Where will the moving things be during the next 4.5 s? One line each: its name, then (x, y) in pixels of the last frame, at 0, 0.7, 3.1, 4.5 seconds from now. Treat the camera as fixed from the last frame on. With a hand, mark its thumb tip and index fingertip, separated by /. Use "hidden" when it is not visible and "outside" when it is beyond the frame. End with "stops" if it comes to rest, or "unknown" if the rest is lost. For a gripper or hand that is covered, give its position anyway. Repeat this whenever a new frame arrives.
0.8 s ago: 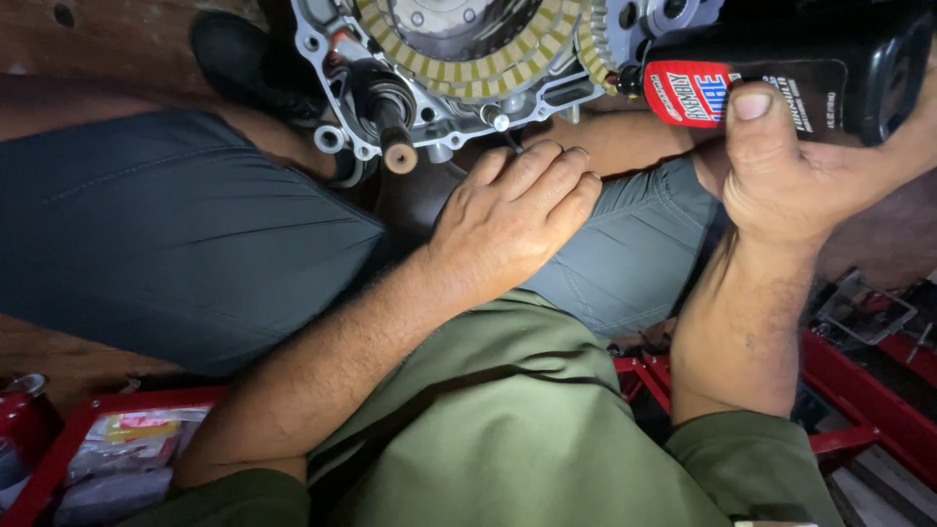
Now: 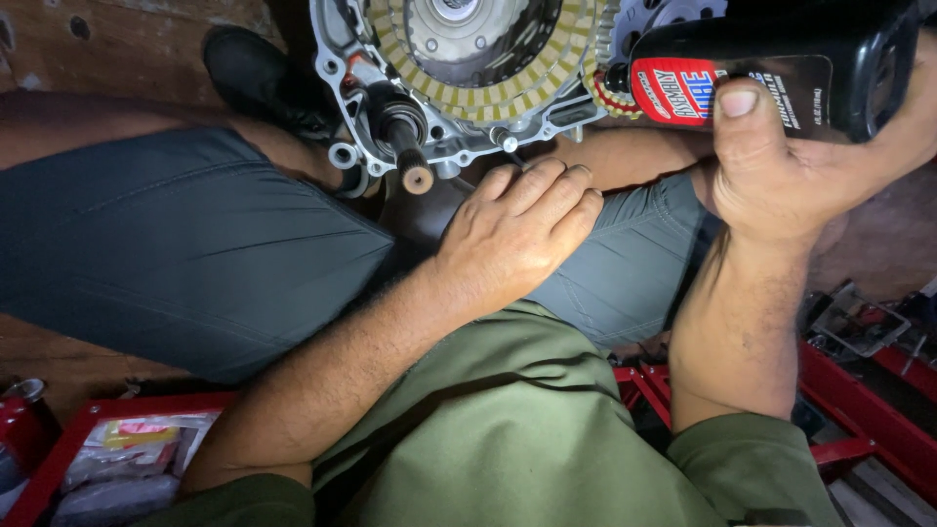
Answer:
black assembly lube bottle with red label: (769, 79) (774, 50) hidden outside
right hand: (740, 92)/(898, 35) (751, 50)/outside unknown

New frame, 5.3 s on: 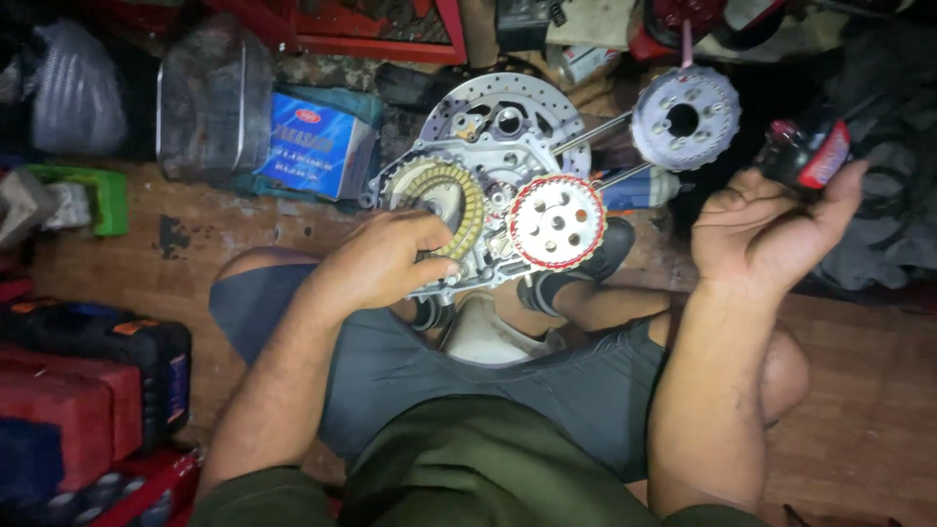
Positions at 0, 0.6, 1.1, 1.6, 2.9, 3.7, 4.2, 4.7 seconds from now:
black assembly lube bottle with red label: (805, 154) outside hidden hidden hidden hidden hidden hidden
stack of tan clutch friction plates: (435, 214) (435, 213) (413, 189) (355, 175) (372, 175) (386, 226) (388, 250) (391, 214)
thin steel clutch plate ring: hidden hidden hidden hidden (604, 223) (465, 309) (446, 294) (530, 257)
left hand: (452, 267)/(439, 246) (450, 275)/(447, 246) (403, 209)/(413, 193) (331, 197)/(344, 175) (401, 205)/(374, 186) (379, 297)/(396, 272) (397, 299)/(394, 282) (402, 285)/(405, 249)
right hand: (856, 165)/(829, 135) outside/(932, 103) unknown

